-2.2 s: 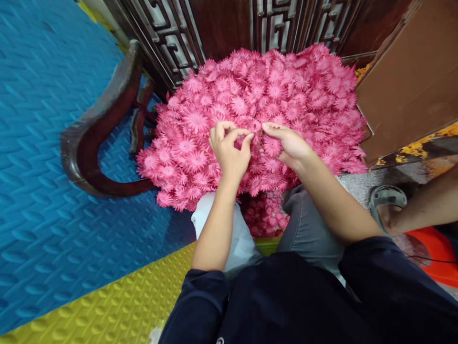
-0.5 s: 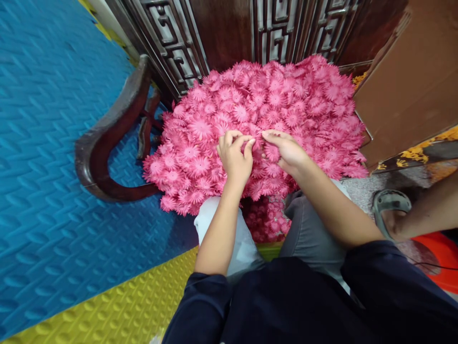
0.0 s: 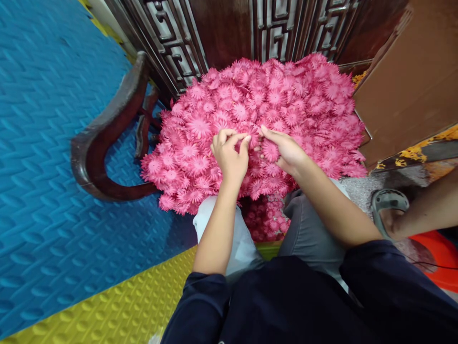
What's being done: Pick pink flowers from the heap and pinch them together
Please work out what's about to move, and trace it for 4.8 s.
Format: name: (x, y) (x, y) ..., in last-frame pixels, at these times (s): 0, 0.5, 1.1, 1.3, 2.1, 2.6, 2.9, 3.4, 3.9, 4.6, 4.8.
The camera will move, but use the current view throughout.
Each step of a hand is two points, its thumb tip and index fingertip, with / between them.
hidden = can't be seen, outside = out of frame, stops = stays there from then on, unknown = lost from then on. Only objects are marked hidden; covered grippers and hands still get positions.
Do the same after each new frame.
left hand: (249, 136)/(248, 139) (257, 137)/(250, 137) (255, 136)/(251, 135) (254, 137)/(251, 138) (253, 136)/(254, 139) (261, 137)/(253, 136) (254, 135)/(254, 137) (256, 133)/(257, 139) (260, 134)/(257, 139) (253, 139)/(252, 143) (252, 137)/(250, 143)
right hand: (257, 128)/(257, 135) (254, 133)/(261, 141) (253, 135)/(258, 142) (253, 138)/(256, 141) (255, 130)/(257, 138) (255, 134)/(256, 134) (254, 137)/(255, 138) (254, 131)/(260, 137) (255, 133)/(260, 134) (253, 138)/(255, 139) (253, 139)/(255, 138)

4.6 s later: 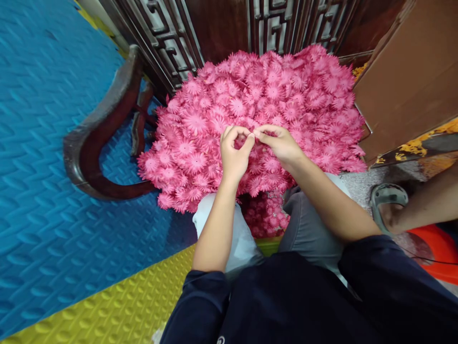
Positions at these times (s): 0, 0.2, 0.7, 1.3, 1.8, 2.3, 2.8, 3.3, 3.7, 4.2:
left hand: (251, 135)/(250, 139) (250, 133)/(248, 139) (237, 122)/(236, 132) (243, 133)/(244, 135) (249, 133)/(249, 137) (253, 129)/(252, 137) (246, 127)/(244, 136) (246, 126)/(244, 136) (246, 127)/(245, 137) (258, 131)/(252, 137)
right hand: (250, 134)/(253, 135) (251, 134)/(252, 134) (253, 127)/(258, 136) (256, 126)/(258, 129) (250, 133)/(255, 138) (249, 133)/(255, 139) (247, 131)/(253, 139) (250, 131)/(252, 139) (246, 130)/(250, 142) (253, 126)/(252, 135)

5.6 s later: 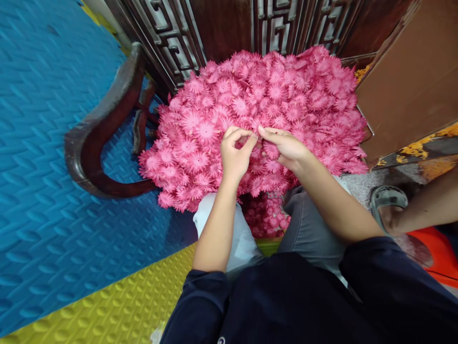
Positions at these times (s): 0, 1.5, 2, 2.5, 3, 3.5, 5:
stack of pink fabric flowers: (257, 132) (265, 137) (266, 138) (265, 138) (255, 130) (246, 133) (259, 129)
left hand: (256, 134)/(255, 140) (272, 142)/(267, 136) (273, 142)/(266, 132) (272, 138)/(266, 140) (245, 124)/(241, 133) (232, 127)/(231, 135) (258, 132)/(259, 133)
right hand: (255, 127)/(255, 137) (271, 110)/(254, 126) (271, 103)/(247, 124) (270, 108)/(257, 127) (266, 113)/(261, 124) (251, 133)/(256, 139) (262, 126)/(259, 131)

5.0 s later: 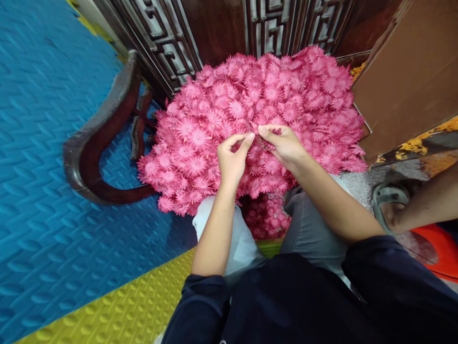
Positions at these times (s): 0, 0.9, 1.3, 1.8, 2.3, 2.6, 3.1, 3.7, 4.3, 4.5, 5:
stack of pink fabric flowers: (255, 131) (254, 132) (255, 132) (249, 130) (248, 127) (250, 127) (250, 131) (250, 131) (244, 134) stops
left hand: (254, 134)/(255, 135) (252, 131)/(253, 134) (253, 132)/(253, 135) (252, 130)/(249, 138) (247, 128)/(249, 133) (246, 128)/(248, 130) (246, 131)/(249, 133) (252, 131)/(250, 138) (227, 128)/(229, 138) (221, 130)/(224, 138) (218, 128)/(222, 137)
right hand: (258, 128)/(256, 133) (257, 126)/(255, 129) (256, 127)/(255, 132) (252, 131)/(251, 132) (253, 129)/(251, 129) (254, 127)/(253, 129) (253, 130)/(253, 131) (252, 131)/(250, 133) (250, 132)/(256, 138) (250, 132)/(255, 138) (253, 137)/(254, 142)

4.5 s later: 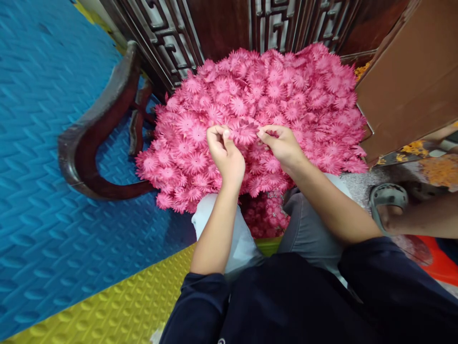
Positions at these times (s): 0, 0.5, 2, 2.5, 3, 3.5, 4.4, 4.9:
stack of pink fabric flowers: (245, 132) (246, 135) (248, 132) (257, 143) (255, 132) (250, 127) stops
left hand: (222, 127)/(226, 136) (219, 125)/(223, 134) (247, 128)/(242, 137) (190, 127)/(193, 129) (259, 134)/(254, 132) (247, 128)/(244, 123) (252, 130)/(252, 130) (249, 131)/(250, 134)
right hand: (252, 130)/(256, 136) (255, 135)/(255, 140) (246, 135)/(258, 142) (258, 144)/(266, 146) (254, 128)/(259, 134) (255, 132)/(253, 124) (253, 131)/(253, 129) (251, 134)/(252, 130)

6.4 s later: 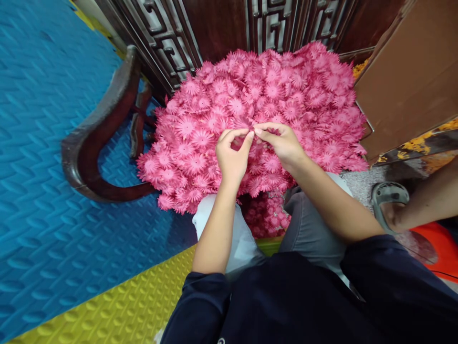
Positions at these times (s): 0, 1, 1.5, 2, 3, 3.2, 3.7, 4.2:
stack of pink fabric flowers: (251, 128) (247, 130) (248, 130) (269, 114) (245, 125) (247, 126) (268, 106) hidden
left hand: (252, 132)/(251, 133) (242, 132)/(245, 137) (235, 128)/(238, 139) unknown
right hand: (250, 130)/(252, 129) (251, 130)/(252, 130) (256, 122)/(259, 131) (275, 110)/(274, 120) (250, 128)/(252, 129) (251, 126)/(254, 128) (278, 104)/(277, 108) (251, 130)/(254, 130)

